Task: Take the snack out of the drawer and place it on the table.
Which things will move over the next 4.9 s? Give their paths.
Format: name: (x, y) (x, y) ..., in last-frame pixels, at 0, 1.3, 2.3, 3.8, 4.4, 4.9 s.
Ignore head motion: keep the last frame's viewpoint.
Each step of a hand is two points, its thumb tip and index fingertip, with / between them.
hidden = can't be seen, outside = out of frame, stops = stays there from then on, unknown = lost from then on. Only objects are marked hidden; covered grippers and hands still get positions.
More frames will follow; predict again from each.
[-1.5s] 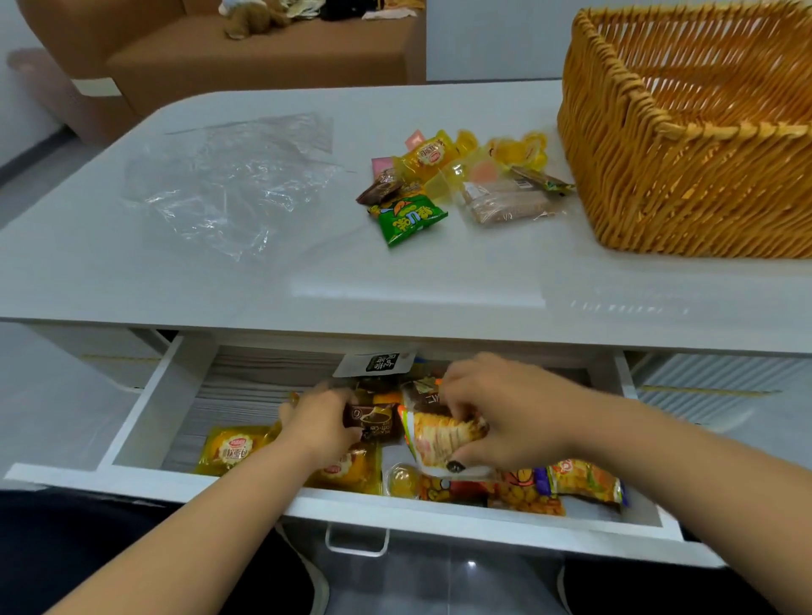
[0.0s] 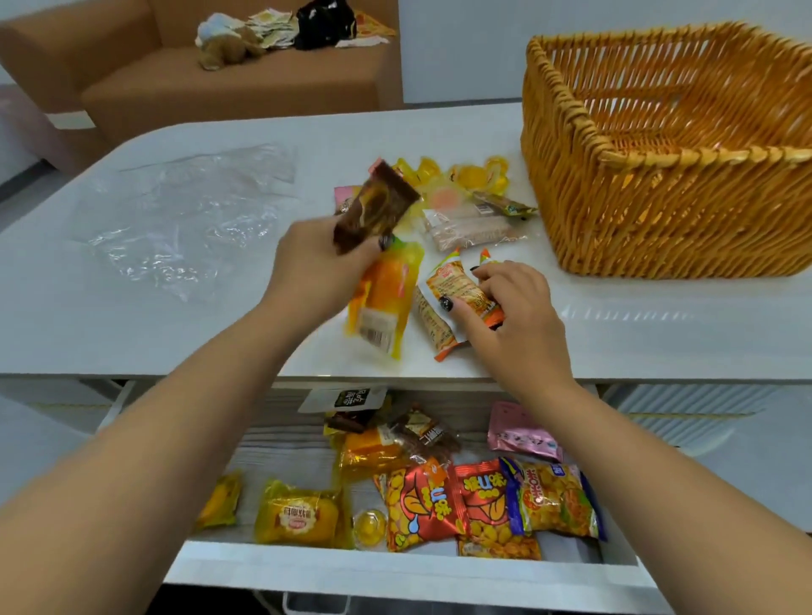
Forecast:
small brown sachet: (377, 207) (337, 224) (306, 265) stops
orange and yellow snack packet: (384, 294) (407, 264) (412, 231) (336, 198) stops
white and orange snack bag: (438, 320) (384, 206) (394, 189) (323, 177) stops
white and orange snack bag: (464, 289) (457, 155) (468, 180) stops
yellow wrapped cake: (219, 500) (219, 500) hidden (212, 495) (251, 434) (346, 440)
yellow wrapped cake: (301, 516) (301, 516) (301, 516) (289, 501) (313, 446) (387, 432)
left hand: (383, 237)/(370, 261) (346, 244)/(337, 243) (392, 238)/(400, 210) (197, 490)/(216, 444) (247, 427)/(248, 426) (292, 418)/(304, 436)
right hand: (455, 300)/(475, 294) (437, 180)/(434, 180) (452, 286)/(470, 269) (286, 497)/(278, 456) (285, 450)/(298, 430) (352, 429)/(375, 403)

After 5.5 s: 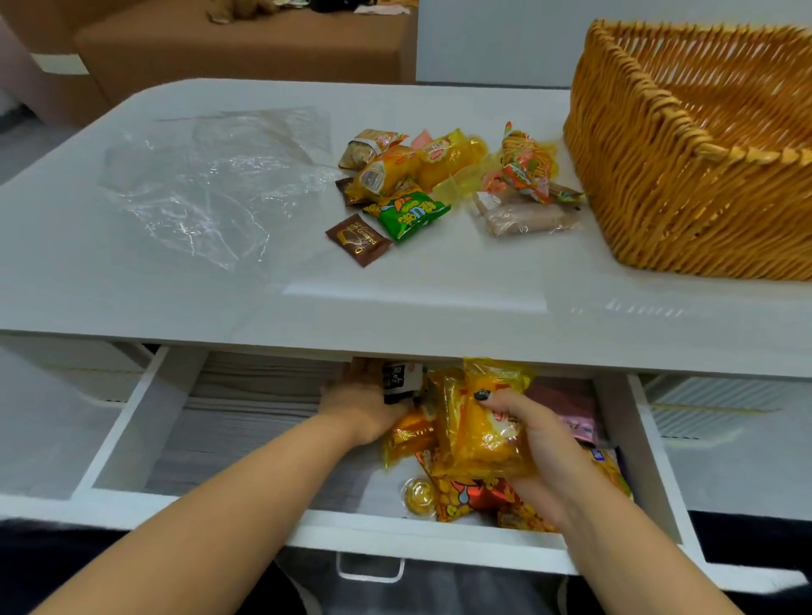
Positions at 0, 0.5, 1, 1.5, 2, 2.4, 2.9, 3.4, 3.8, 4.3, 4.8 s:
yellow wrapped cake: (448, 422) (455, 293) (456, 271) (457, 269) (456, 269) (457, 272) (492, 206) (544, 241) (554, 217) (564, 220) (564, 220)
yellow wrapped cake: (492, 421) (503, 285) (487, 260) (484, 261) (483, 262) (485, 261) (468, 210) (475, 199) stops
white packet with black label: (401, 378) (396, 388) (379, 386) (383, 399) (379, 334) (358, 202) (372, 192) (387, 187) (380, 184) (319, 231) (319, 231)
flat yellow and blue packet: hidden (405, 406) (412, 384) (414, 408) (432, 324) (397, 196) (400, 194) (411, 189) (416, 182) (410, 185) (410, 185)
yellow snack bag with purple edges: (609, 472) (609, 472) (609, 472) (609, 472) (609, 472) (609, 472) (609, 472) (609, 472) (609, 472) (600, 510) (591, 548)
left hand: (416, 401)/(391, 365) (385, 404)/(391, 359) (393, 404)/(374, 385) (395, 422)/(378, 390) (412, 361)/(389, 336) (379, 220)/(343, 188) (380, 204)/(334, 152) (451, 240)/(395, 166) (436, 226)/(395, 150) (440, 315)/(419, 264) (447, 504)/(452, 498)
right hand: (479, 405)/(466, 403) (468, 280)/(484, 253) (467, 253)/(476, 240) (469, 252)/(477, 241) (469, 253)/(476, 249) (468, 252)/(476, 248) (463, 201)/(501, 156) (525, 267)/(554, 221) (512, 255)/(546, 201) (550, 483)/(529, 451) (544, 536)/(535, 490)

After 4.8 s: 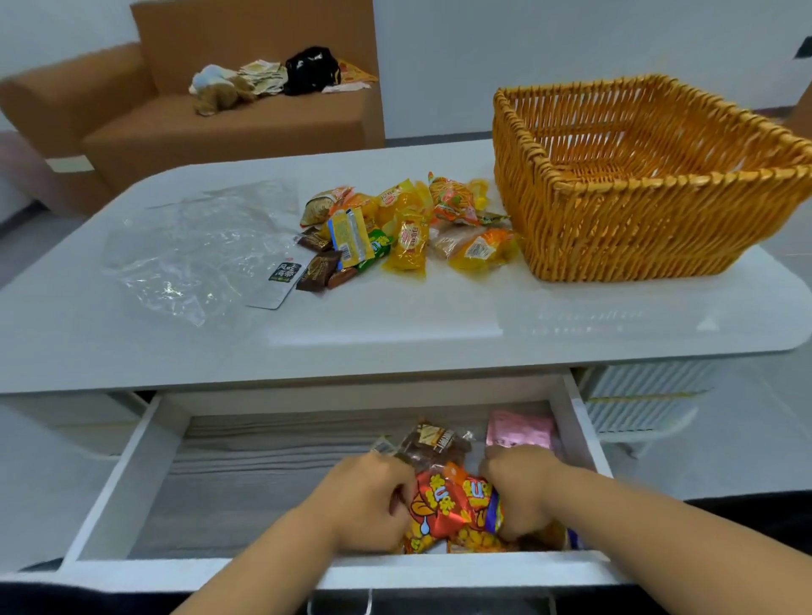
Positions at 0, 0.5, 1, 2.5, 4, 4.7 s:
orange and yellow snack packet: (383, 451) (375, 469) (372, 463) (320, 236) (304, 262) (304, 262)
small yellow jelly cup: (390, 501) (386, 490) (382, 480) hidden hidden hidden
red peanut snack bag: (475, 510) (516, 448) (500, 473) (460, 359) (423, 290) (292, 216)
yellow snack bag with purple edges: (539, 533) (583, 458) (562, 481) (537, 387) (464, 330) (438, 291)
pink snack packet: (519, 430) (507, 428) (495, 426) (486, 316) (313, 222) (301, 232)
left hand: (401, 503)/(408, 498) (398, 535)/(393, 523) (388, 490)/(385, 471) (288, 199)/(291, 216) (291, 206)/(271, 205) (298, 231)/(279, 236)
right hand: (499, 528)/(493, 489) (531, 455)/(545, 431) (521, 467)/(519, 451) (488, 366)/(488, 355) (432, 298)/(430, 296) (440, 261)/(437, 273)

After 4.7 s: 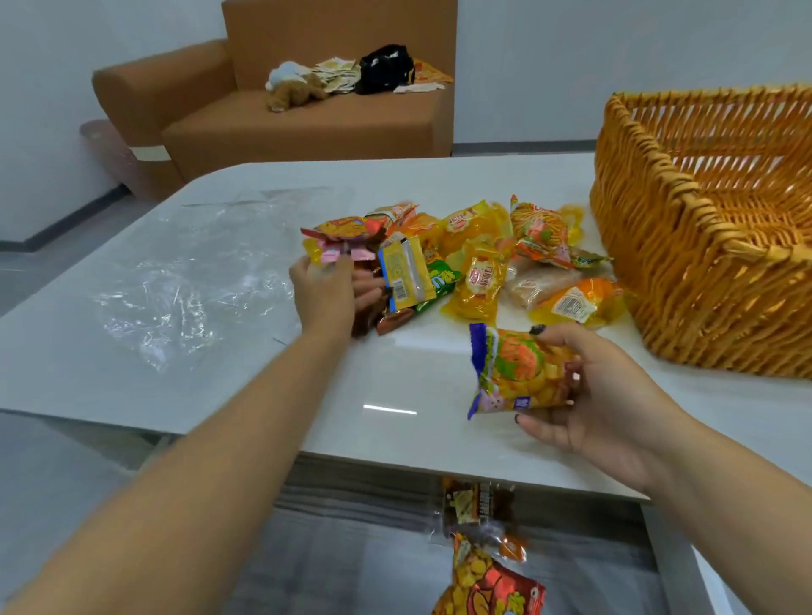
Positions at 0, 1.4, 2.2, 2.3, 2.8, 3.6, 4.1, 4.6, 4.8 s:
white drawer with metal handle: (381, 558) (381, 558) (381, 558) (381, 558) (381, 558) (381, 558) (373, 545) (370, 531) (380, 514)
red peanut snack bag: (488, 583) outside (538, 413) (532, 409) (440, 340) (375, 221) stops
yellow snack bag with purple edges: (520, 372) (584, 273) stops
clear packet of brown snack: (477, 511) (486, 505) (380, 362) (353, 287) (358, 265) (359, 274) stops
left hand: (346, 259)/(323, 261) (477, 540)/(483, 471) (357, 387)/(348, 370) (328, 300)/(323, 290) (337, 288)/(320, 253) (383, 445)/(385, 337) (333, 554)/(352, 522) (356, 496)/(387, 420) (338, 491)/(365, 404)
right hand: (529, 331)/(522, 347) (581, 614)/(580, 613) (537, 396)/(539, 405) (535, 390)/(536, 411) (463, 319)/(454, 335) (458, 550)/(460, 422) (529, 608)/(519, 565) (498, 525)/(482, 404) (500, 492)/(490, 402)

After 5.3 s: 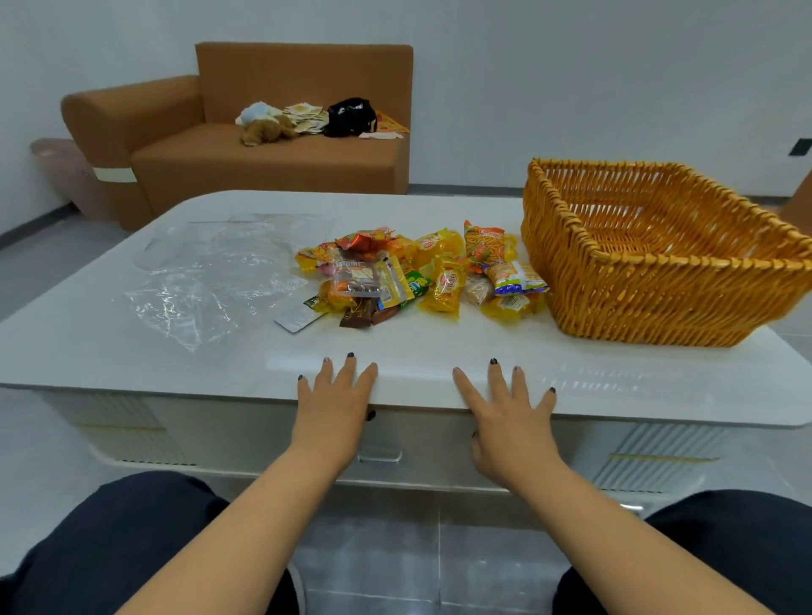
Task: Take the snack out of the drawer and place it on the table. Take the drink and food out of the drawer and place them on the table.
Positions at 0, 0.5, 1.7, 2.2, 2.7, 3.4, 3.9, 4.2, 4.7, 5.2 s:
left hand: (359, 408)/(371, 352) (436, 329)/(435, 288) outside outside outside outside outside outside (497, 30)/(473, 35) (458, 137)/(433, 135)
right hand: (475, 431)/(460, 359) (468, 321)/(466, 301) outside outside outside outside outside outside (504, 10)/(480, 11) (453, 128)/(435, 138)

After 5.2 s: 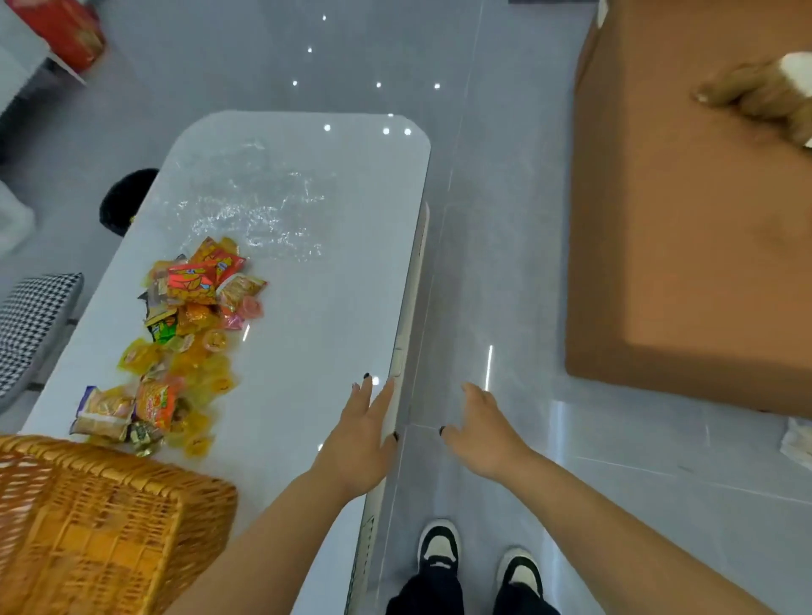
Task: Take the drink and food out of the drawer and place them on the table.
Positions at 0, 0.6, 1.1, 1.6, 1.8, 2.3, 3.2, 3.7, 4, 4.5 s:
white drawer with metal handle: (400, 368) (400, 368) (403, 367) (407, 364) (428, 370) (443, 376) stops
white cookie box: hidden hidden hidden hidden (397, 413) (397, 413) (429, 417) (366, 397) (284, 403) (245, 433)
left hand: (398, 427)/(388, 370) (390, 383)/(371, 348) (388, 384)/(370, 348) (391, 384)/(369, 346) (390, 384)/(369, 345) (390, 385)/(370, 346) (386, 366)/(360, 339) (320, 382)/(312, 369) (263, 409)/(233, 391) (256, 465)/(227, 451)
right hand: (443, 424)/(456, 389) (412, 392)/(406, 356) (424, 399)/(394, 360) (442, 394)/(411, 361) (461, 386)/(449, 359) (460, 396)/(473, 371) (429, 439)/(435, 379) (355, 434)/(382, 362) (286, 435)/(303, 373) (278, 407)/(270, 383)

